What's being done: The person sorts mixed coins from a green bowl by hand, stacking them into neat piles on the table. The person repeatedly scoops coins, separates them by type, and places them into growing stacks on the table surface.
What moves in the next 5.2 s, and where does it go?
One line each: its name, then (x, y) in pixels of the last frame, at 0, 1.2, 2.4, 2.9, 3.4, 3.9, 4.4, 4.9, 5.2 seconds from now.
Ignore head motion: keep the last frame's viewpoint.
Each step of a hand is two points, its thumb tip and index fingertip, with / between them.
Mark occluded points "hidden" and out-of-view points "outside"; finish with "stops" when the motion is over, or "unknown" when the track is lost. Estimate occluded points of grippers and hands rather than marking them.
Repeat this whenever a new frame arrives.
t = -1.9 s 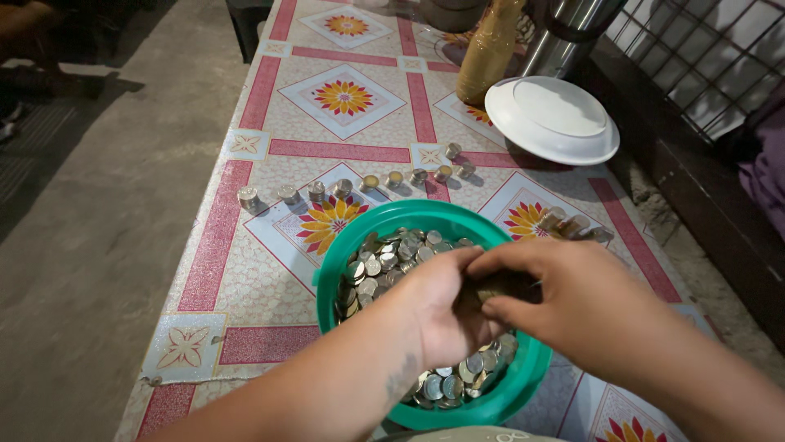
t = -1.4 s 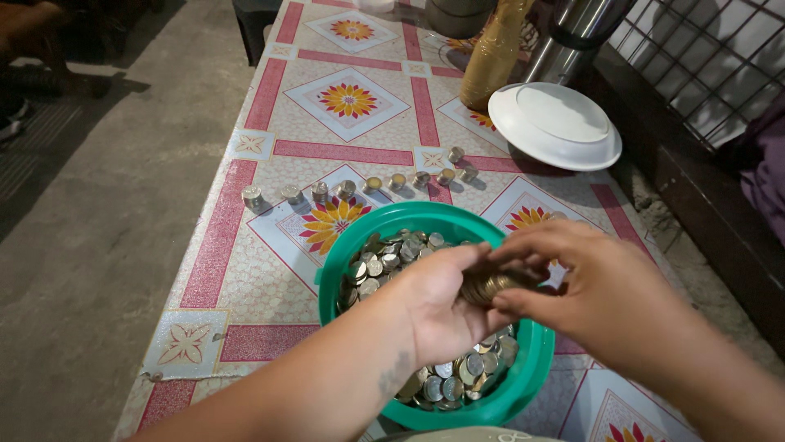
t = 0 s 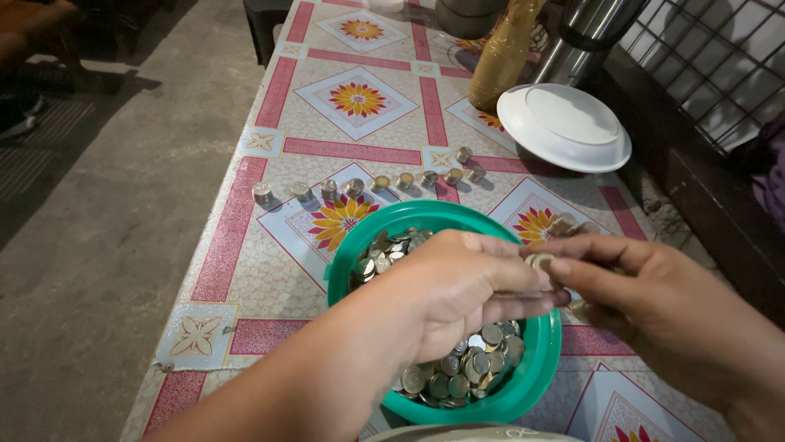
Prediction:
stack of gold coins: (530, 273) (492, 281) (515, 272) (492, 273) (600, 280) (567, 280) (560, 289) (498, 319) (496, 298)
left hand: (541, 276)/(546, 272) (516, 255)/(527, 254) (523, 271)/(536, 248) (500, 236)/(521, 255) (517, 257)/(540, 253) (485, 261)/(510, 264) (469, 279)/(493, 285) (490, 284)/(521, 290) (489, 267)/(519, 268)
right hand: (572, 269)/(556, 266) (597, 242)/(567, 260) (614, 237)/(584, 250) (561, 277)/(550, 270) (599, 239)/(568, 245) (570, 261)/(549, 267) (536, 303)/(521, 292) (493, 345)/(473, 315) (542, 267)/(524, 258)

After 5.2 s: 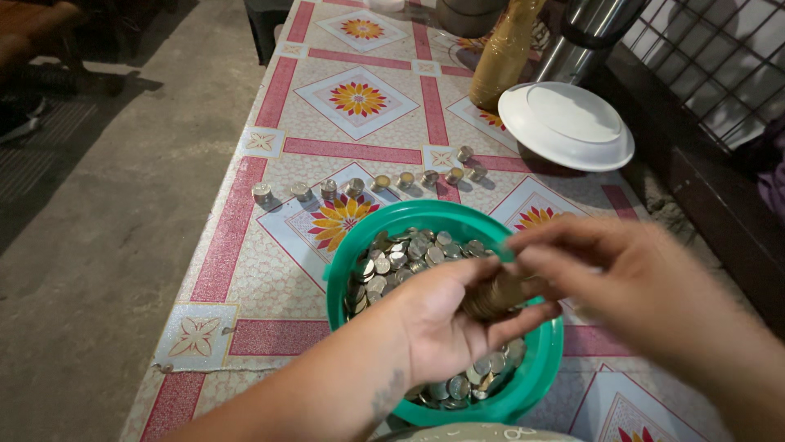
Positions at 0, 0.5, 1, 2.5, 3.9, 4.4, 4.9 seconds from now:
stack of gold coins: (497, 295) (477, 304) (474, 307) (480, 295) (495, 273) stops
few gold coins: hidden (593, 305) (592, 305) (599, 264) (557, 243) (541, 256) (571, 237)
left hand: (489, 264)/(519, 265) (490, 271)/(506, 285) (489, 273)/(499, 285) (492, 260)/(510, 275) (509, 234)/(522, 239) stops
right hand: (542, 263)/(525, 255) (580, 311)/(598, 278) (592, 310)/(602, 291) (619, 265)/(591, 266) (591, 241)/(560, 235) (573, 256)/(561, 244) (607, 238)/(565, 217)

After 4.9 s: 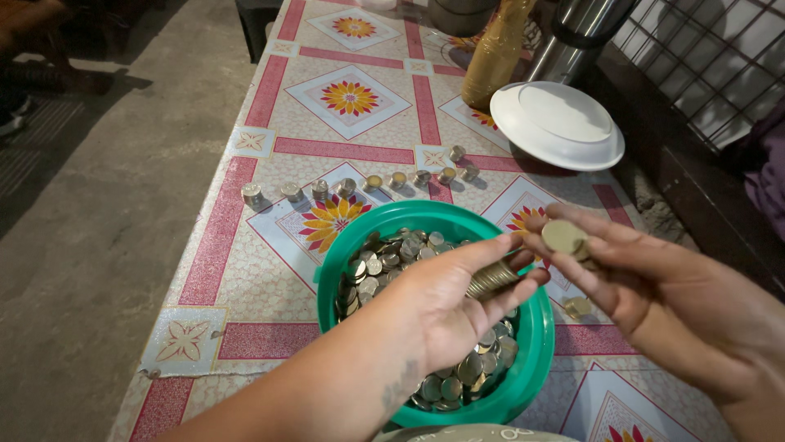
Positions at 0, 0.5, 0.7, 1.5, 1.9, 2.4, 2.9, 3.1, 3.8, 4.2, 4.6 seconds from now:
stack of gold coins: (493, 277) (487, 288) (479, 288) (485, 299) (486, 285) (473, 294) (501, 285) (525, 275) (601, 268) (622, 266) (625, 263)
left hand: (503, 238)/(519, 244) (500, 247)/(508, 255) (492, 251)/(493, 261) (492, 270)/(500, 278) (452, 243)/(499, 269) (436, 240)/(497, 275) (446, 229)/(523, 272) (473, 224)/(547, 274) (429, 290)/(427, 269) (429, 293)/(428, 267) (429, 296)/(428, 276)
right hand: (600, 241)/(558, 219) (586, 227)/(560, 217) (605, 273)/(598, 267) (572, 256)/(567, 246) (497, 310)/(472, 268) (470, 324)/(448, 290) (485, 312)/(478, 291) (509, 299)/(502, 279) (638, 287)/(647, 280) (615, 283)/(629, 267) (614, 280)/(627, 264)

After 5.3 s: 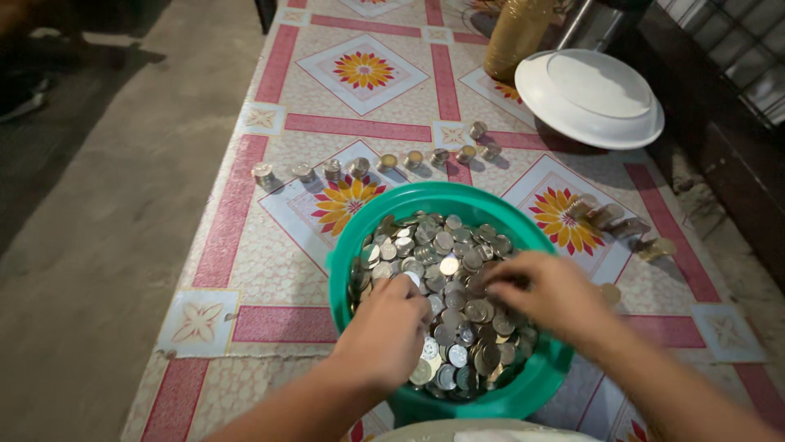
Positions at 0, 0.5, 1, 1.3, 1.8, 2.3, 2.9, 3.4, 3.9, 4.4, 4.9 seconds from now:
silver coin: hidden hidden hidden hidden hidden hidden hidden hidden hidden (391, 283) (274, 333)
left hand: (417, 329)/(424, 325) (407, 339)/(416, 319) (401, 343)/(412, 322) (398, 340)/(409, 320) (398, 344)/(412, 323) (392, 337)/(409, 313) (417, 290)/(415, 293) (406, 303)/(397, 275) (410, 288)/(410, 273) (385, 262)/(392, 270) (261, 336)/(280, 316)
right hand: (489, 294)/(486, 281) (519, 276)/(519, 273) (492, 295)/(508, 281) (519, 266)/(515, 273) (491, 332)/(487, 321) (519, 280)/(517, 259) (473, 309)/(486, 305) (469, 335)/(471, 333) (477, 332)/(478, 336) (437, 261)/(433, 268) (469, 257)/(461, 247)

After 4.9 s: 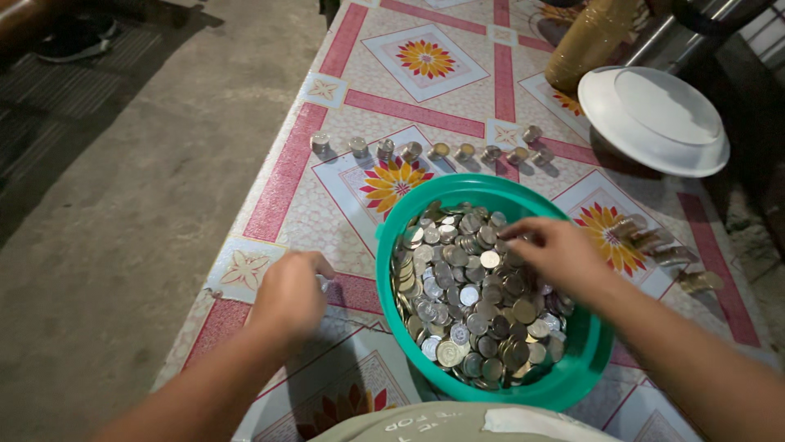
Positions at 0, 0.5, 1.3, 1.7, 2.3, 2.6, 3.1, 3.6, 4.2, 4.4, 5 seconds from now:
few silver coins: hidden hidden hidden hidden hidden hidden (480, 188) hidden hidden hidden (511, 195)
left hand: (309, 287)/(327, 272) (363, 254)/(366, 235) (423, 282)/(431, 268) (503, 284)/(492, 265) (463, 217)/(473, 212) (466, 212)/(489, 213) (472, 188)/(470, 186) (481, 241)/(457, 234) (477, 256)/(466, 234) (476, 259)/(460, 244) (488, 191)/(492, 197)
right hand: (514, 249)/(507, 239) (456, 285)/(458, 261) (522, 298)/(518, 293) (521, 288)/(503, 293) (522, 226)/(508, 226) (504, 239)/(498, 216) (502, 237)/(506, 228) (509, 246)/(512, 240) (503, 250)/(502, 240) (497, 247)/(493, 240) (537, 195)/(543, 207)

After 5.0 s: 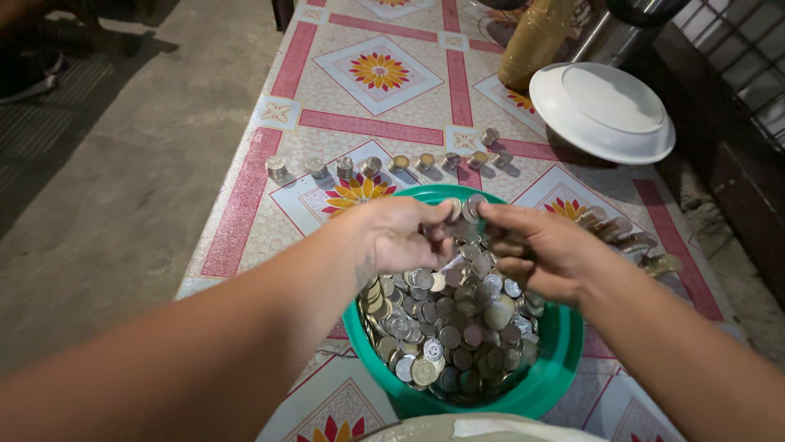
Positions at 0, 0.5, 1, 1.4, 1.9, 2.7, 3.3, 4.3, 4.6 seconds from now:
few silver coins: (461, 210) (470, 220) (353, 234) (277, 287) (281, 286) (291, 302) stops
left hand: (444, 204)/(447, 210) (452, 215)/(442, 220) (349, 229)/(356, 241) (269, 281)/(272, 278) (268, 274)/(284, 257) (328, 257)/(322, 257) (279, 255)/(268, 275) (278, 290)/(264, 293) (282, 274)/(270, 280)
right hand: (489, 206)/(496, 217) (494, 214)/(503, 231) (410, 231)/(399, 238) (457, 252)/(453, 248) (456, 272)/(459, 257) (428, 248)/(427, 242) (439, 277)/(429, 252) (443, 260)/(444, 250) (432, 274)/(442, 258)

